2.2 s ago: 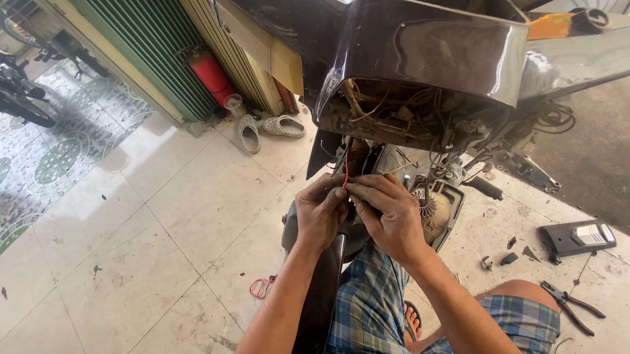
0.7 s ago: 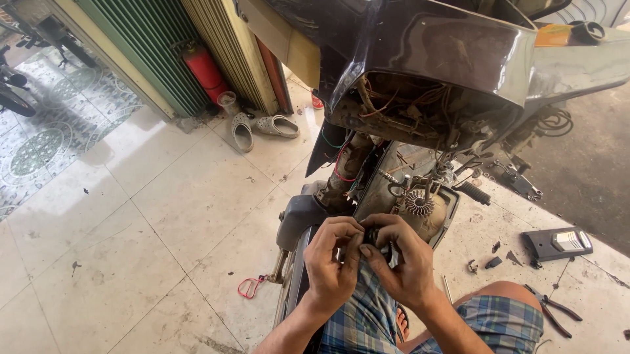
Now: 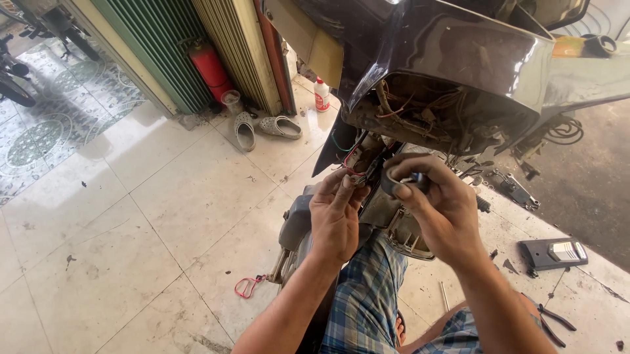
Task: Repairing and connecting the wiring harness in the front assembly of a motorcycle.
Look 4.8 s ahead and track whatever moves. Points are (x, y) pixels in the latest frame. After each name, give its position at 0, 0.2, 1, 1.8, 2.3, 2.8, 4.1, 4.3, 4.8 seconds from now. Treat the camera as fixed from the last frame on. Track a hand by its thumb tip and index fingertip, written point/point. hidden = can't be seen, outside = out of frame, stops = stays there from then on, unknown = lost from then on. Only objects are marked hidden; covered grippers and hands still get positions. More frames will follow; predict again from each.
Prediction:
roll of black electrical tape: (401, 181) (384, 174) (381, 170) (367, 181) (365, 207) (357, 195) (374, 190) (362, 199) (344, 203)
thin red wire: (348, 160) (347, 162) (354, 166) (351, 163) (356, 165) stops
left hand: (350, 182)/(349, 172) (349, 176)/(356, 163) (356, 184)/(362, 171) (360, 181)/(367, 180) (357, 182)/(346, 173) (356, 192)/(351, 174) (356, 182)/(365, 182) (351, 184)/(352, 180) (356, 193)/(349, 181)
right hand: (395, 187)/(393, 177) (370, 185)/(374, 169) (366, 182)/(373, 167) (345, 191)/(356, 176) (368, 178)/(363, 179) (374, 175)/(376, 176) (364, 211)/(371, 198) (363, 205)/(364, 184) (359, 181)/(361, 172)

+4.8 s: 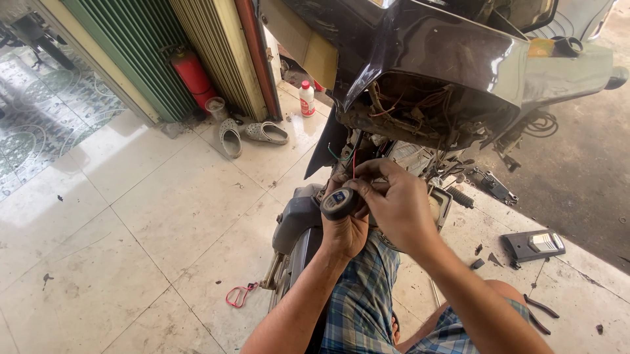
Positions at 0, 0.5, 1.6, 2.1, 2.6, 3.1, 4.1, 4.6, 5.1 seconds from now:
roll of black electrical tape: (340, 203) (344, 181) (352, 173) (356, 168) (366, 175) (367, 190) hidden hidden hidden
left hand: (352, 193)/(344, 181) (349, 203)/(345, 177) (336, 180)/(352, 182) (339, 181)/(352, 178) (346, 185)/(351, 171) (358, 183)/(360, 176) (358, 179)/(361, 180) (365, 194)/(348, 173) (365, 197)/(342, 169)
right hand: (356, 179)/(356, 171) (358, 174)/(366, 172) (361, 178)/(357, 162) (359, 178)/(356, 151) (357, 195)/(375, 182) (359, 197)/(378, 188) (407, 250)/(404, 244) (367, 194)/(367, 187) (372, 195)/(369, 189)

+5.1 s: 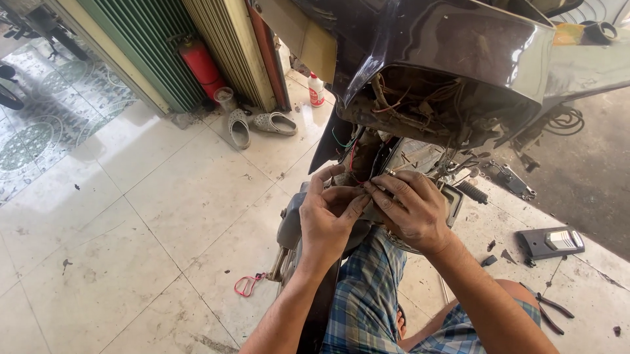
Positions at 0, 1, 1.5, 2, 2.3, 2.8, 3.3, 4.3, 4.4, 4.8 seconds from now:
thin green wire: (338, 142) (338, 142) (338, 142) (338, 142) (338, 142) (338, 142) (338, 142) (361, 163) (363, 164) (348, 163)
left hand: (365, 197)/(342, 167) (359, 197)/(335, 175) (346, 191)/(334, 173) (355, 193)/(361, 194) (352, 194)/(359, 191) (350, 189)/(352, 185) (355, 187)/(356, 185) (362, 178)/(356, 180) (360, 182)/(358, 178) (342, 185)/(343, 182)

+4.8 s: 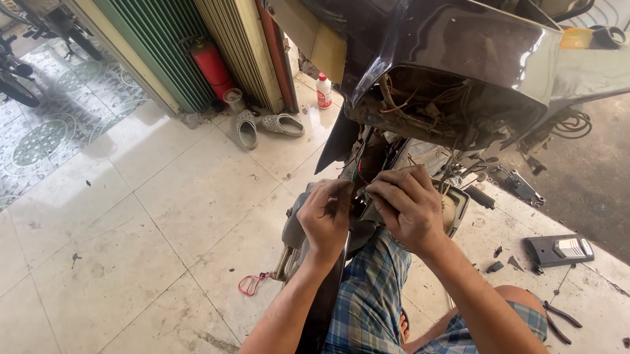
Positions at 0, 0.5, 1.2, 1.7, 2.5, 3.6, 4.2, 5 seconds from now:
thin green wire: (353, 162) (342, 142) (350, 147) (362, 160) (360, 162) stops
left hand: (347, 184)/(348, 181) (341, 181)/(339, 174) (342, 141)/(345, 142) (354, 179)/(358, 174) (350, 186)/(358, 179) (348, 181)/(351, 178) (353, 181)/(353, 178) (358, 183)/(360, 182)
right hand: (373, 191)/(368, 186) (370, 181)/(363, 179) (368, 187)/(364, 184) (371, 184)/(366, 181) (368, 179)/(363, 176) (366, 184)/(361, 179) (364, 182)/(361, 180) (369, 184)/(364, 184)

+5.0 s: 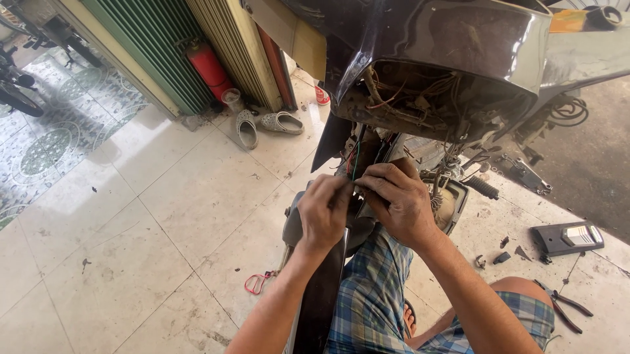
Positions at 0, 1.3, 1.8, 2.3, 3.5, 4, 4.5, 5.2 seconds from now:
right hand: (362, 183)/(357, 183) (367, 185)/(359, 184) (366, 188)/(358, 184) (369, 188)/(361, 185) (374, 183)/(370, 183) (378, 184)/(379, 183) (372, 183)/(364, 177) (365, 175)/(362, 171)

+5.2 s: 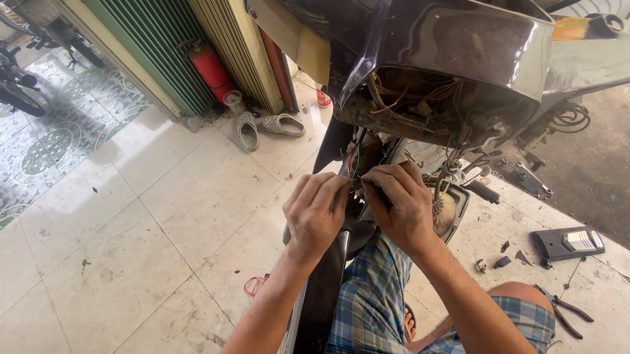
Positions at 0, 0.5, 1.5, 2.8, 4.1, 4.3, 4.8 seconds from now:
left hand: (349, 178)/(350, 179) (349, 187)/(362, 185) (345, 186)/(355, 181) (351, 188)/(354, 190) (348, 176)/(346, 181) (345, 184)/(350, 179) (350, 188)/(353, 192)

